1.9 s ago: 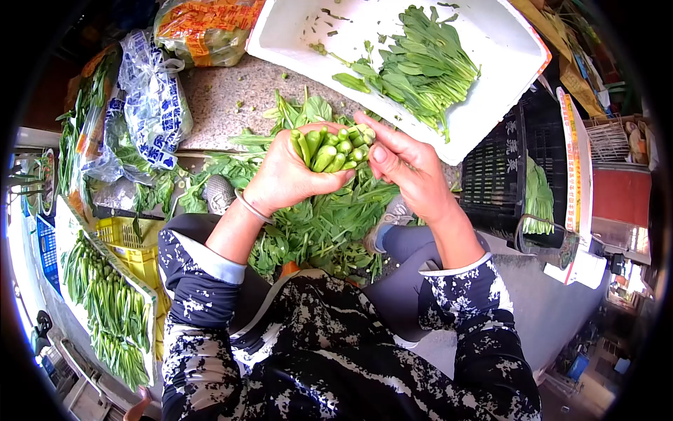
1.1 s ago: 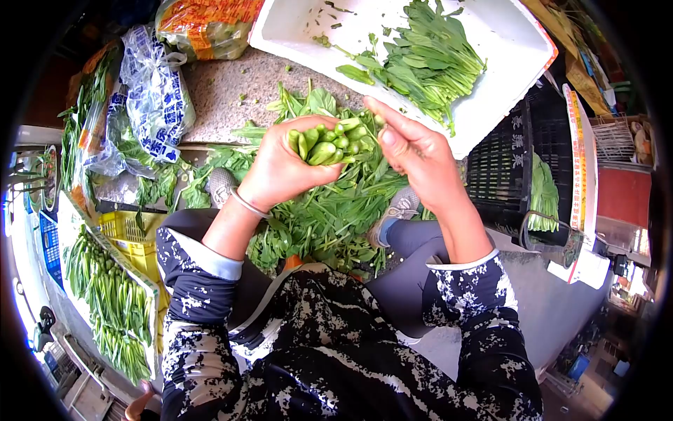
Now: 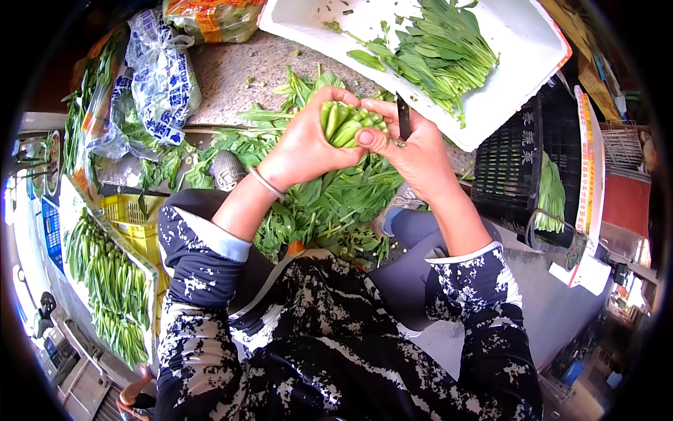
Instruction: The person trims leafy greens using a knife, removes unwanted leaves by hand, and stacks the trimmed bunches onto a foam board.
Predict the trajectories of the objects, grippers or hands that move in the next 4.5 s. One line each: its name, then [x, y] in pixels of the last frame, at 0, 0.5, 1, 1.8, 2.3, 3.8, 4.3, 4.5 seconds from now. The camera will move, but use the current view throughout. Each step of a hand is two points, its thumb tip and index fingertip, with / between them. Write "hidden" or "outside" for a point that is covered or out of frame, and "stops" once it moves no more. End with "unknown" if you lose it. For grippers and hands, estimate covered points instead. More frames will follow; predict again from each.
small knife with orange handle: [404, 124] [377, 132] [334, 134] [72, 277] hidden hidden hidden hidden
bunch of thick-stemmed leafy greens: [348, 126] [337, 202] [307, 175] [88, 308] [79, 319] hidden hidden hidden
left hand: [362, 148]/[355, 107] [363, 198]/[375, 151] [340, 202]/[348, 159] [92, 318]/[88, 298] [83, 307]/[74, 307] [325, 167]/[337, 132] [343, 163]/[353, 135] [339, 162]/[340, 139]
right hand: [359, 136]/[364, 105] [334, 143]/[340, 127] [289, 149]/[295, 135] [72, 289]/[59, 251] [246, 193]/[249, 182] [415, 79]/[421, 76] [468, 47]/[466, 35] [491, 57]/[488, 48]

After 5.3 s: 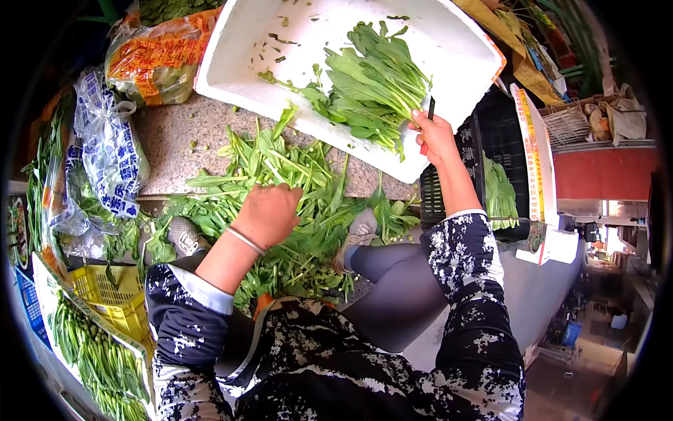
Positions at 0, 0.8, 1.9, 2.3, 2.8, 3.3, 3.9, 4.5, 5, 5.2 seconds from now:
small knife with orange handle: [430, 116] [381, 178] hidden hidden [350, 167] [338, 179] [322, 194] [352, 194] [363, 192] [367, 190]
small bunch of long leafy greens: [389, 97] [305, 205] [300, 202] [288, 177] [294, 179] [309, 191] [301, 199] [304, 229] [310, 242] [316, 243]
left hand: [293, 221]/[295, 195] [330, 214]/[328, 188] [325, 202]/[319, 187] [305, 186]/[291, 172] [308, 189]/[294, 177] [314, 205]/[303, 190] [313, 208]/[300, 193] [330, 221]/[316, 195] [321, 193]/[315, 199] [297, 180]/[284, 172]
right hand: [413, 110]/[412, 116] [354, 178]/[347, 161] [351, 183]/[339, 178] [346, 186]/[337, 167] [347, 178]/[345, 157] [347, 184]/[332, 172] [325, 203]/[317, 182] [322, 195]/[327, 185] [336, 194]/[337, 191] [341, 193]/[339, 191]

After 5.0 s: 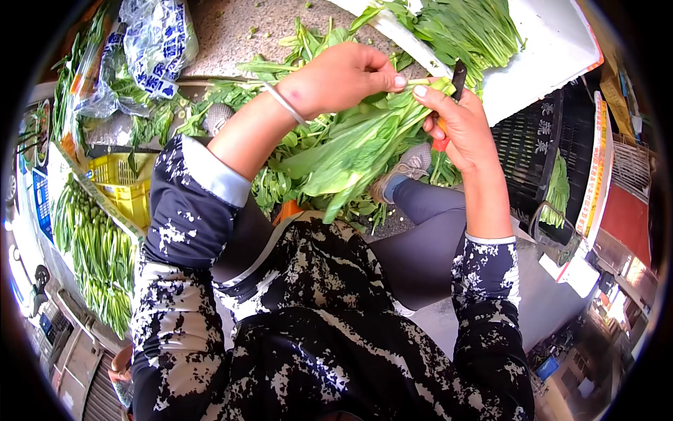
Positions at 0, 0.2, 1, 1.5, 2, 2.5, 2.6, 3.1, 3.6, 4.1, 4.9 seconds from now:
small knife with orange handle: [452, 99] [455, 100] [464, 101] [464, 103] [487, 123] [465, 98] [464, 96] [436, 114] [370, 190] [400, 179] [462, 156]
small bunch of long leafy greens: [370, 139] [375, 144] [372, 142] [367, 128] [344, 106] [366, 120] [368, 120] [327, 109] [279, 198] [272, 244] [326, 196]
left hand: [404, 82]/[392, 89] [376, 63]/[360, 53] [397, 66]/[408, 79] [407, 79]/[403, 88] [372, 40]/[396, 52] [389, 59]/[411, 78] [387, 57]/[411, 74] [360, 51]/[383, 58] [290, 150]/[314, 154] [263, 229]/[291, 225] [160, 104]/[173, 106]
right hand: [421, 88]/[419, 89] [425, 92]/[421, 92] [437, 85]/[435, 86] [436, 89]/[428, 82] [483, 89]/[455, 74] [454, 70]/[432, 65] [447, 73]/[429, 64] [438, 49]/[407, 52] [315, 132]/[321, 149] [292, 187]/[287, 176] [438, 140]/[412, 114]

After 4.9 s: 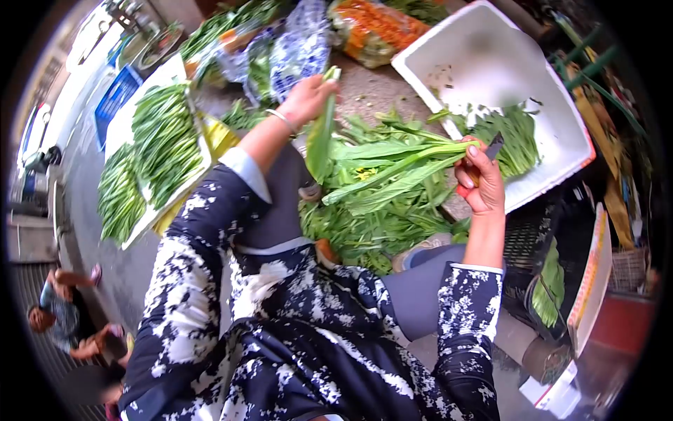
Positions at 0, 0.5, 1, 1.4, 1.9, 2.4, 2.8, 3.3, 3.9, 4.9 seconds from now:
small knife with orange handle: [483, 162] [479, 151] [460, 133] [451, 130] hidden hidden hidden hidden [527, 175] [477, 153]
small bunch of long leafy greens: [408, 173] [416, 162] [402, 171] [248, 27] [155, 120] hidden hidden hidden hidden hidden
large bunch of leafy green stalks: hidden hidden hidden hidden hidden hidden [516, 143] [518, 141] [515, 139] [461, 117]
single long green leaf: [321, 135] hidden hidden hidden hidden hidden [357, 104] stops
left hand: [336, 84]/[336, 93] [382, 81]/[371, 75] [427, 150]/[422, 139] [257, 32]/[255, 25] [162, 113]/[157, 97] [405, 75]/[420, 57] [429, 157]/[441, 140] [422, 168]/[435, 151] [416, 170]/[426, 153] [431, 115]/[472, 97]
right hand: [472, 148]/[463, 140] [449, 147]/[451, 139] [432, 130]/[432, 124] [431, 115]/[428, 113] [421, 148]/[420, 145] [495, 162]/[498, 162] [518, 167]/[525, 160] [517, 164]/[524, 162] [517, 160]/[518, 163] [468, 143]/[461, 142]

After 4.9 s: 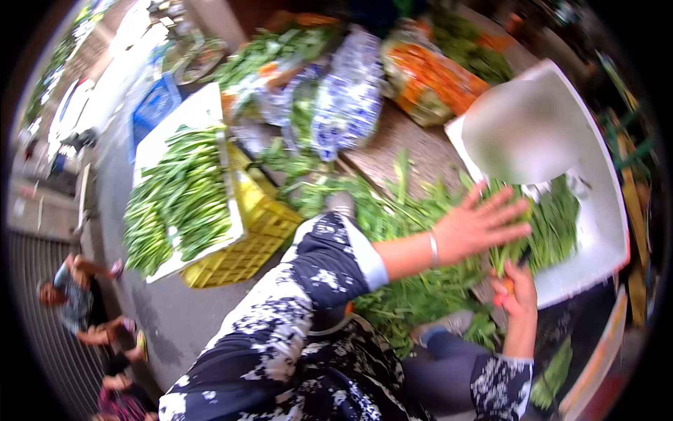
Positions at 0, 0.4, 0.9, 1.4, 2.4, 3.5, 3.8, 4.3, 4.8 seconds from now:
small knife with orange handle: [514, 273] [494, 280] [462, 295] [487, 234] [498, 238] [494, 246] [492, 249] [487, 256] [481, 272]
large bunch of leafy green stalks: [509, 234] [455, 244] [440, 206] [464, 210] [465, 233] [468, 225] [464, 235] [459, 248] [458, 259]
left hand: [479, 232]/[527, 229] [467, 247]/[469, 242] [448, 225]/[445, 214] [464, 225]/[465, 206] [458, 259]/[477, 227] [463, 248]/[474, 230] [455, 251]/[469, 231] [446, 263]/[463, 247] [442, 275]/[460, 268]
right hand: [508, 261]/[501, 255] [489, 261]/[476, 268] [466, 264]/[459, 254] [486, 242]/[489, 220] [499, 244]/[503, 227] [502, 246]/[517, 227] [486, 257]/[492, 229] [484, 264]/[485, 243] [482, 276]/[479, 258]

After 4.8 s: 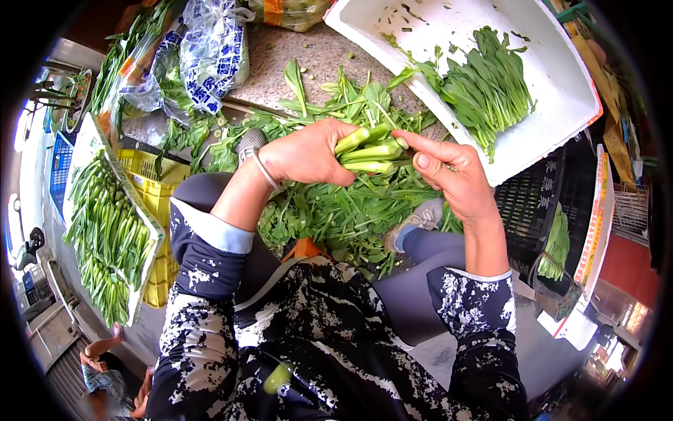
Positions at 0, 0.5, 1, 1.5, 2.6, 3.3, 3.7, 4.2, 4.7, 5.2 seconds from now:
small knife with orange handle: [408, 156] [424, 145] [441, 135] [456, 126] [507, 137] [496, 114] [477, 110] [451, 110] [473, 112] [496, 116]
large bunch of leafy green stalks: [368, 151] [375, 127] [376, 130] [354, 148] [346, 133] [363, 142] [360, 133] [378, 145] [351, 129] [407, 136]
left hand: [357, 178]/[380, 161] [359, 143]/[369, 117] [359, 137]/[373, 113] [379, 164]/[397, 132] [364, 114]/[378, 89] [386, 123]/[388, 107] [387, 129]/[385, 110] [383, 116]/[390, 115] [363, 103]/[364, 99] [375, 106]/[378, 102]
right hand: [411, 161]/[398, 138] [401, 141]/[402, 106] [412, 134]/[399, 115] [433, 109]/[433, 105] [511, 109]/[494, 99] [483, 90]/[464, 94] [434, 94]/[440, 90] [412, 97]/[414, 92] [415, 114]/[431, 94] [461, 92]/[454, 85]

